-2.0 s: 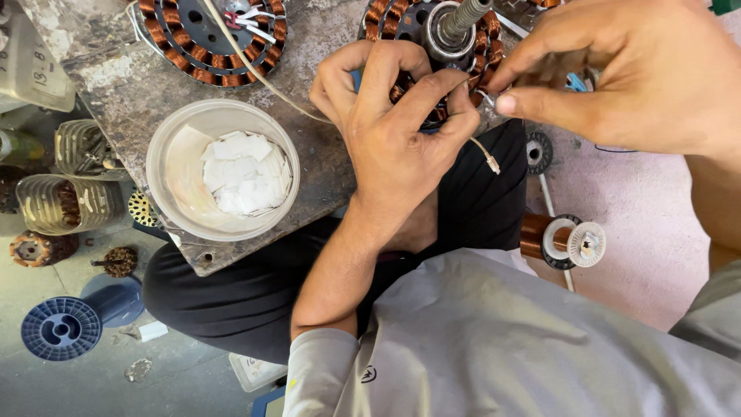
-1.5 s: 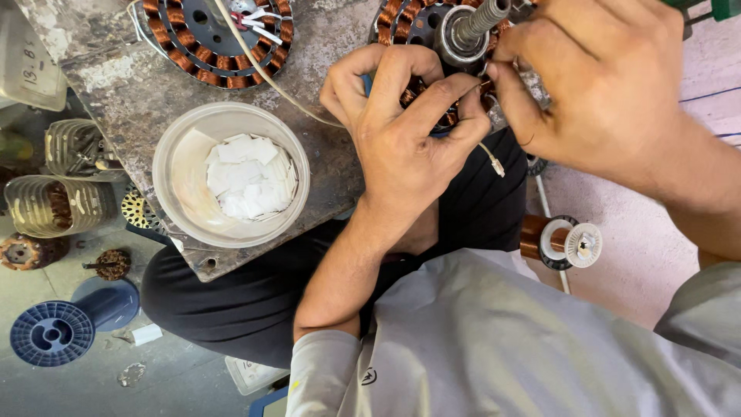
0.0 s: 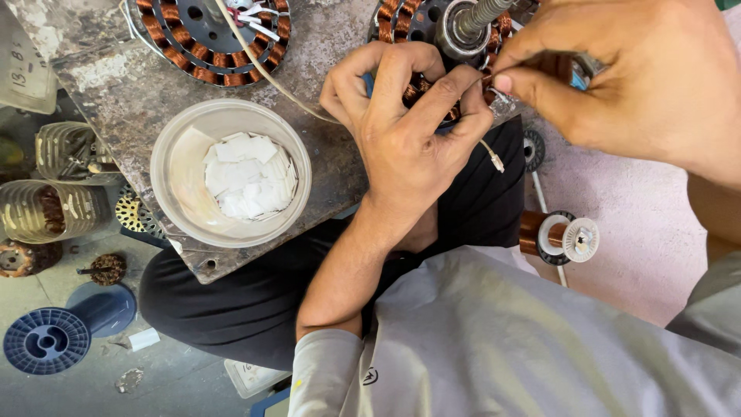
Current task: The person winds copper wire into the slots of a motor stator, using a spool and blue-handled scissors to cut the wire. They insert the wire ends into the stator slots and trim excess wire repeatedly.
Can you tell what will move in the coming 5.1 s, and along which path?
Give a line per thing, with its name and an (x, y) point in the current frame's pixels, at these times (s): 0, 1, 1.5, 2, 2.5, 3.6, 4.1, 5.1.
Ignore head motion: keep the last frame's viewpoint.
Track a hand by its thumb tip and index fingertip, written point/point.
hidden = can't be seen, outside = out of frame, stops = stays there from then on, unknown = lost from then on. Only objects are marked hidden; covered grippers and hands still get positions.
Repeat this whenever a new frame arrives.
left hand: (473, 93)/(469, 76) (472, 87)/(473, 65) (474, 83)/(472, 65) (472, 88)/(472, 67) (474, 84)/(471, 63) stops
right hand: (514, 84)/(518, 64) (501, 57)/(514, 38) (500, 67)/(506, 53) (510, 86)/(516, 71) (503, 63)/(512, 43) (498, 69)/(501, 54) (498, 78)/(504, 64) (501, 62)/(507, 48)

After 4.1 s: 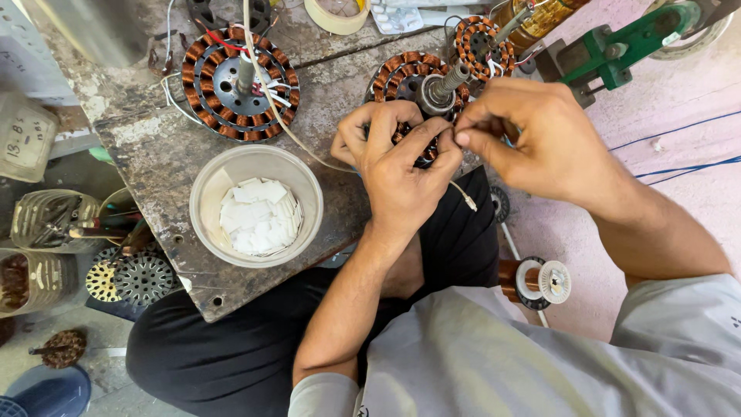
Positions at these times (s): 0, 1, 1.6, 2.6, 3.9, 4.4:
right hand: (467, 137)/(470, 128) (468, 127)/(471, 118) (473, 125)/(477, 116) (474, 137)/(479, 128) (469, 126)/(478, 114) (523, 130)/(533, 121)

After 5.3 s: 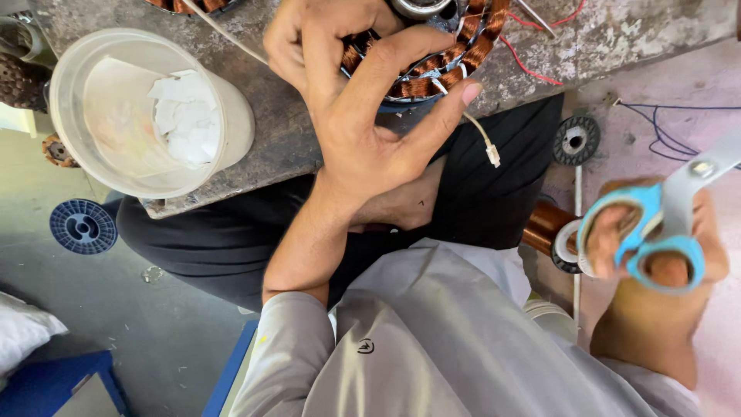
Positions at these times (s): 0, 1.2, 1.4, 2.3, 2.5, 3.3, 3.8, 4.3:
blue-handled scissors: (685, 191) (515, 223) (516, 222) (630, 161) (646, 94) (662, 32) stops
left hand: (474, 85)/(441, 45) (474, 90)/(462, 46) (478, 90)/(466, 49) (475, 117)/(457, 55) (472, 93)/(467, 63) (455, 74)/(453, 49) (464, 75)/(459, 63) (448, 88)/(442, 76)
right hand: (696, 262)/(632, 221) (632, 279)/(523, 290) (619, 286)/(523, 287) (599, 223)/(589, 189) (606, 147)/(630, 122) (524, 51)/(504, 36) (498, 53)/(496, 36) (464, 70)/(493, 40)

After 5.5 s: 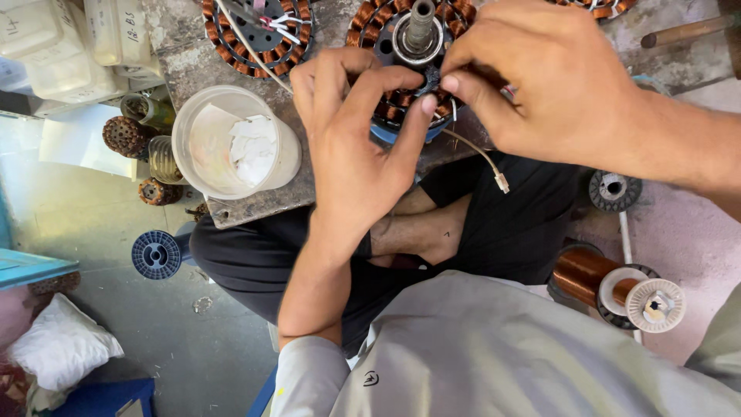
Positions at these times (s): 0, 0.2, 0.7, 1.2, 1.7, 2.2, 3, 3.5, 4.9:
short red lead wire: hidden (505, 73) (505, 73) (555, 61) (652, 77) (522, 253) (522, 258) hidden (527, 112)
short black lead wire: (388, 222) (403, 220) (433, 166) (469, 102) (512, 26) stops
left hand: (425, 109)/(407, 86) (411, 180)/(380, 111) (457, 173)/(450, 168) unknown
right hand: (456, 84)/(460, 62) (513, 84)/(522, 63) (564, 144)/(574, 141) (543, 63)/(540, 54) (689, 173)/(696, 153) (634, 276)/(674, 286) (531, 250)/(553, 271) (484, 232)/(486, 220) (538, 89)/(532, 79)

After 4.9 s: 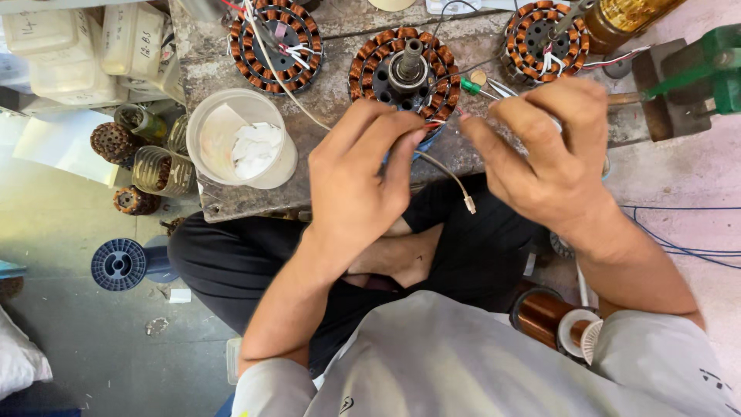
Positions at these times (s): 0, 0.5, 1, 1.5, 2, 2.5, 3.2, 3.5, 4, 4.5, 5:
left hand: (415, 135)/(412, 123) (439, 126)/(443, 113) (436, 126)/(440, 115) (433, 125)/(432, 115) (442, 130)/(440, 118) (440, 125)/(436, 116) (434, 125)/(429, 116) (435, 128)/(430, 117) (434, 128)/(428, 112) (431, 130)/(429, 109) (431, 126)/(431, 107)
right hand: (474, 130)/(467, 120) (486, 108)/(482, 88) (474, 113)/(473, 96) (461, 117)/(463, 106) (455, 105)/(463, 100) (460, 139)/(454, 126) (469, 136)/(462, 126) (465, 117)/(466, 109) (465, 128)/(468, 122) (461, 126)/(460, 120) (453, 109)/(459, 102)

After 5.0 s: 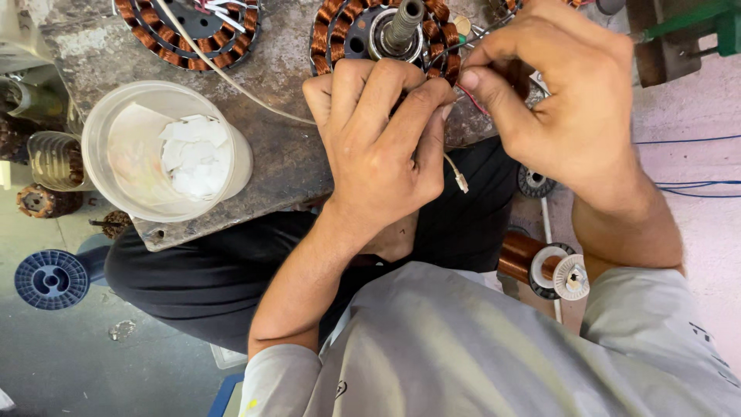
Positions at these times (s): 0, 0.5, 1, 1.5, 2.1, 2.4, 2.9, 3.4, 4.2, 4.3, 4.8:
left hand: (442, 107)/(447, 85) (447, 109)/(451, 87) (445, 109)/(451, 87) (447, 109)/(450, 88) (455, 108)/(459, 87) (459, 109)/(458, 92) (460, 109)/(458, 87) (459, 113)/(455, 89) (457, 112)/(457, 90) (459, 110)/(459, 87) (462, 114)/(465, 93)
right hand: (468, 79)/(478, 70) (474, 98)/(481, 91) (481, 118)/(485, 110) (485, 101)/(489, 95) (493, 88)/(500, 84) (484, 98)/(489, 90) (485, 110)/(491, 100) (482, 98)/(490, 89) (487, 88)/(500, 84) (484, 94)/(494, 87) (492, 78)/(502, 62)

